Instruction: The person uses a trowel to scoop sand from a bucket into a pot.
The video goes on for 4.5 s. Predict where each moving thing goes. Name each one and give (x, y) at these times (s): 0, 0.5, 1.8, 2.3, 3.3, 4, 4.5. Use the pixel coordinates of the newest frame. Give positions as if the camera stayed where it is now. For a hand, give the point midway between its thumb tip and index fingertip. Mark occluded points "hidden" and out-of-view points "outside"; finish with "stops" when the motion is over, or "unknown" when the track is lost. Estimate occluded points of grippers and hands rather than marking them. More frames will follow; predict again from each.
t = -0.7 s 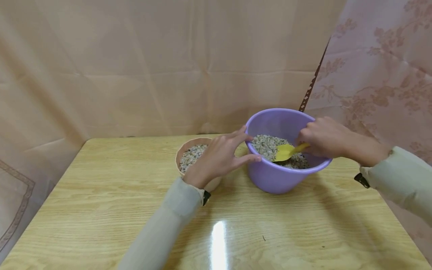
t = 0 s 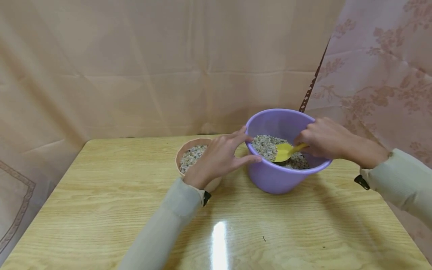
yellow plastic trowel: (291, 151) (289, 150) (282, 148) (282, 147) (284, 145) (286, 143) (288, 142)
right hand: (298, 152) (294, 152) (289, 148) (290, 147) (294, 147) (298, 145) (301, 144)

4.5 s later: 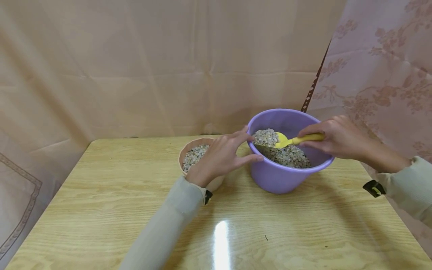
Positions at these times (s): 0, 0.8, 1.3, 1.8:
yellow plastic trowel: (288, 142) (293, 135) (295, 133) (295, 131)
left hand: (259, 153) (259, 151) (257, 147) (239, 142)
right hand: (301, 143) (303, 138) (306, 136) (310, 134)

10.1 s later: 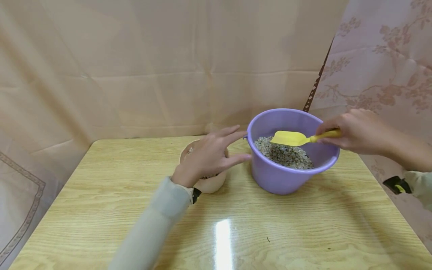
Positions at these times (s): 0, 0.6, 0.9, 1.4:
yellow plastic trowel: (306, 140) (309, 145) (310, 147) (306, 153)
left hand: (251, 146) (259, 147) stops
right hand: (319, 141) (320, 146) (320, 148) (314, 153)

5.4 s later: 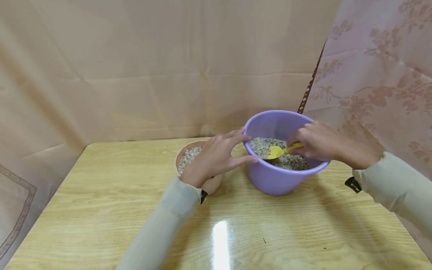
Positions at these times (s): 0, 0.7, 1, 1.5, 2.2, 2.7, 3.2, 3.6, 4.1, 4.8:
yellow plastic trowel: (283, 151) (280, 150) (280, 149) (281, 146) (284, 145) (286, 144) (286, 144) (287, 143) (290, 141) (294, 138)
right hand: (288, 153) (287, 150) (288, 149) (290, 147) (292, 148) (295, 147) (296, 148) (296, 146) (302, 146) (303, 142)

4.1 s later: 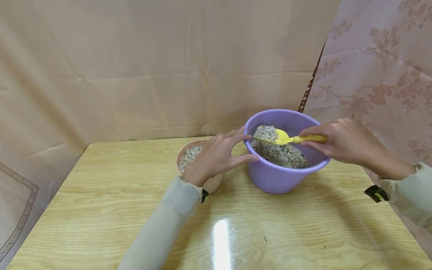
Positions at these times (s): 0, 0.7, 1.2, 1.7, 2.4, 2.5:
yellow plastic trowel: (290, 140) (294, 137) (298, 131) (298, 129) (290, 128) (290, 128)
left hand: (256, 149) (256, 148) (253, 146) (242, 147) (219, 152) (217, 154)
right hand: (302, 144) (303, 140) (310, 136) (311, 133) (305, 131) (306, 131)

